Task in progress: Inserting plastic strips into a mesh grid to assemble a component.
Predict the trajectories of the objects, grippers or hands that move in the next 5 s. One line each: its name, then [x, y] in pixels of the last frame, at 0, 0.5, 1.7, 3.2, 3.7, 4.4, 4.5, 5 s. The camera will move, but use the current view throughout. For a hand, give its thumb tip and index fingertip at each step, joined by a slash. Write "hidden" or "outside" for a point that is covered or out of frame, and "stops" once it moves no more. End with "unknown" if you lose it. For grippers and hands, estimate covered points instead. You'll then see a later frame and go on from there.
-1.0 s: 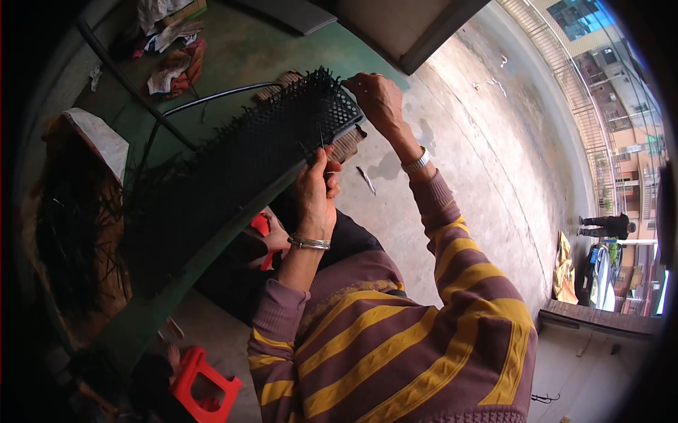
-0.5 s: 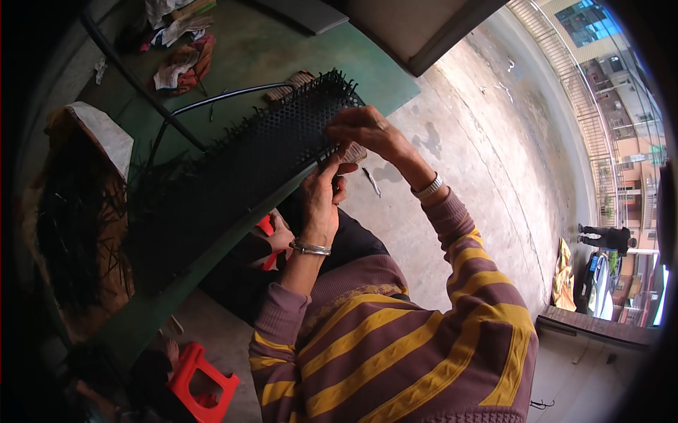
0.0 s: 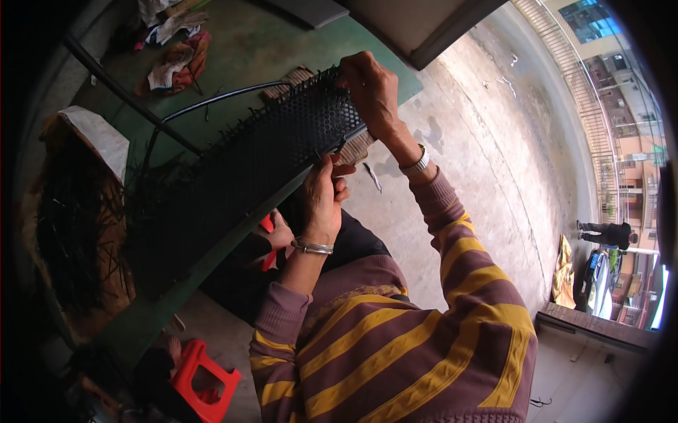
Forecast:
black plastic strip: hidden hidden hidden [332, 148] [345, 103] [333, 77] [328, 75] hidden
left hand: [326, 153]/[339, 155] [325, 154]/[340, 154] [319, 153]/[336, 154] [344, 154]/[353, 159] [323, 150]/[341, 154] [337, 157]/[353, 168] stops
right hand: [345, 67]/[346, 69] [342, 65]/[344, 67] [322, 71]/[322, 68] [339, 136]/[338, 138] [358, 86]/[357, 85] [339, 76]/[337, 73] [337, 75]/[332, 69] [334, 74]/[326, 60]

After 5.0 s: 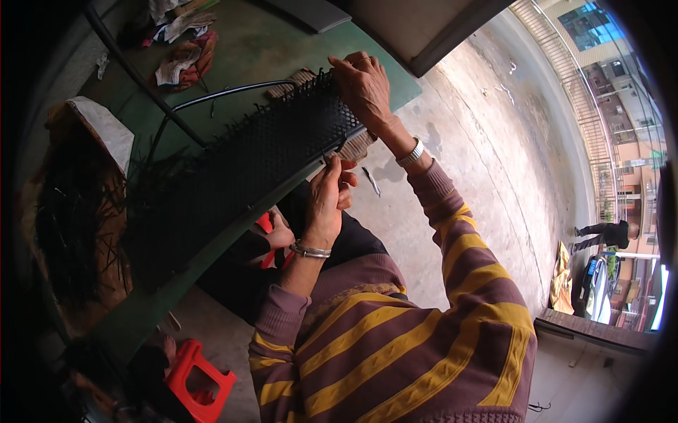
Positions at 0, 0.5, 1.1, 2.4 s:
small bunch of black plastic strips: [329, 162] [330, 161] [331, 162] [345, 162]
left hand: [333, 155]/[351, 166] [332, 152]/[350, 160] [334, 153]/[351, 159] [348, 151]/[356, 156]
right hand: [336, 75]/[329, 62] [329, 78]/[327, 75] [326, 77]/[322, 74] [356, 115]/[352, 110]

